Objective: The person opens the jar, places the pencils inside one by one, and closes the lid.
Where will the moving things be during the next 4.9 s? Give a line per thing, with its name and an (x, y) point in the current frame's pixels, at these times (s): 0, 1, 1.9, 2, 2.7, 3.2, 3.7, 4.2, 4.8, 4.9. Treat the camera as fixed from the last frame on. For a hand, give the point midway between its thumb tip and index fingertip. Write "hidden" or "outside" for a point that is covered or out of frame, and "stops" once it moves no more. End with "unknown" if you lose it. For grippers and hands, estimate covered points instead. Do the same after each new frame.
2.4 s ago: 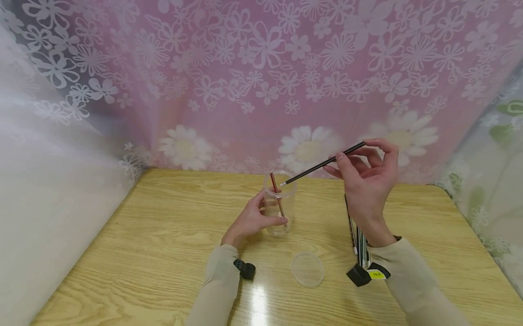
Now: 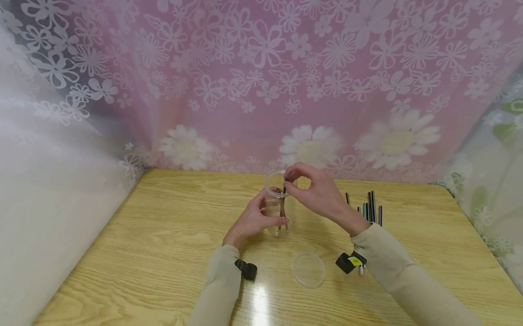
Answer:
blue pencil with white tip: (381, 219) (381, 219) (381, 219) (381, 219) (381, 219) (381, 219) (381, 219) (380, 240) (389, 242) (390, 241)
right hand: (290, 181) (284, 186) (313, 174) (323, 175) (367, 184) (386, 196) (388, 207) (387, 212) (395, 207) (397, 205)

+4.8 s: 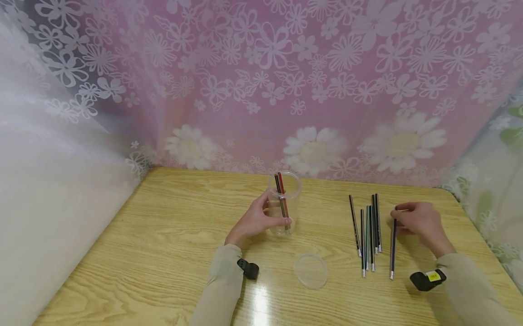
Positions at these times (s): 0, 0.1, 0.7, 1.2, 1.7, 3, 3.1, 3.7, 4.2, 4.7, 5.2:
blue pencil with white tip: (393, 244) (395, 244) (394, 232) (384, 214) (374, 187) (326, 161) (322, 161) (310, 169) (306, 172) (301, 173) (290, 185)
right hand: (399, 210) (401, 208) (402, 198) (411, 184) (414, 170) (362, 145) (353, 147) (337, 147) (326, 150) (320, 149) (304, 160)

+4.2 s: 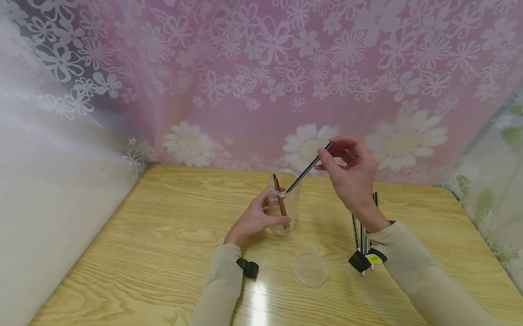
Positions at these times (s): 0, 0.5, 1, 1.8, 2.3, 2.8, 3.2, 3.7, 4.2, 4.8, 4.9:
blue pencil with white tip: (307, 170) (302, 171) (291, 183) (283, 203) (280, 206) (278, 206) (278, 203) stops
right hand: (328, 148) (322, 147) (304, 158) (289, 178) (287, 183) (283, 183) (282, 181) (296, 173) (323, 171) (353, 178) (358, 179)

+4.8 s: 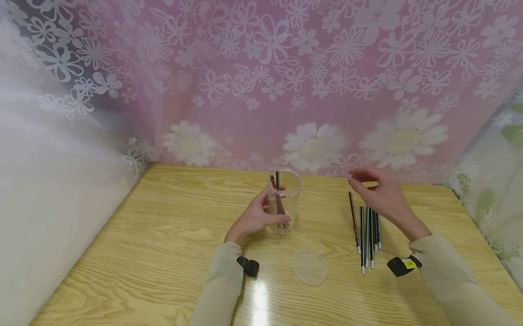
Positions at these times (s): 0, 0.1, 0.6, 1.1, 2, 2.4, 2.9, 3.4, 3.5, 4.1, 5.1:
navy pencil with white lettering: (379, 223) (379, 223) (379, 223) (379, 223) (391, 228) (396, 230) (393, 223) (392, 213) (390, 211) (384, 198) (372, 177)
right hand: (353, 177) (357, 178) (382, 188) (384, 193) (389, 203) (398, 200) (404, 191) (410, 183) (411, 182) (414, 176) (416, 157)

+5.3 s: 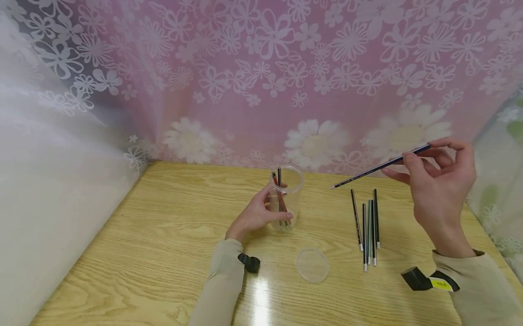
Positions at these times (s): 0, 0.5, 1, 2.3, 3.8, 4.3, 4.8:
navy pencil with white lettering: (381, 167) (370, 155) (345, 152) (299, 167) (281, 199) stops
right hand: (420, 149) (413, 138) (385, 134) (319, 148) (288, 176) (283, 175) (293, 166)

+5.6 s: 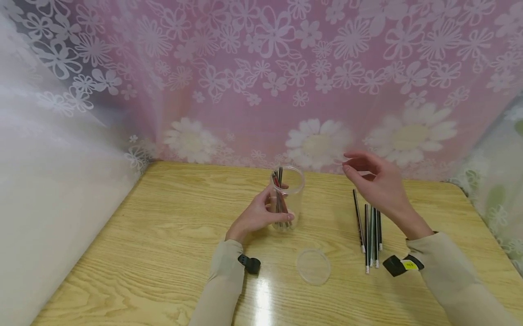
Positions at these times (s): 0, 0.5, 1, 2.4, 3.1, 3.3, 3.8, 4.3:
black striped pencil with white tip: (380, 222) (380, 222) (380, 222) (382, 223) (395, 230) (394, 226) (391, 220) (390, 210)
right hand: (348, 162) (370, 176) (382, 187) (385, 194) (403, 193) (405, 189) (415, 183) (417, 178)

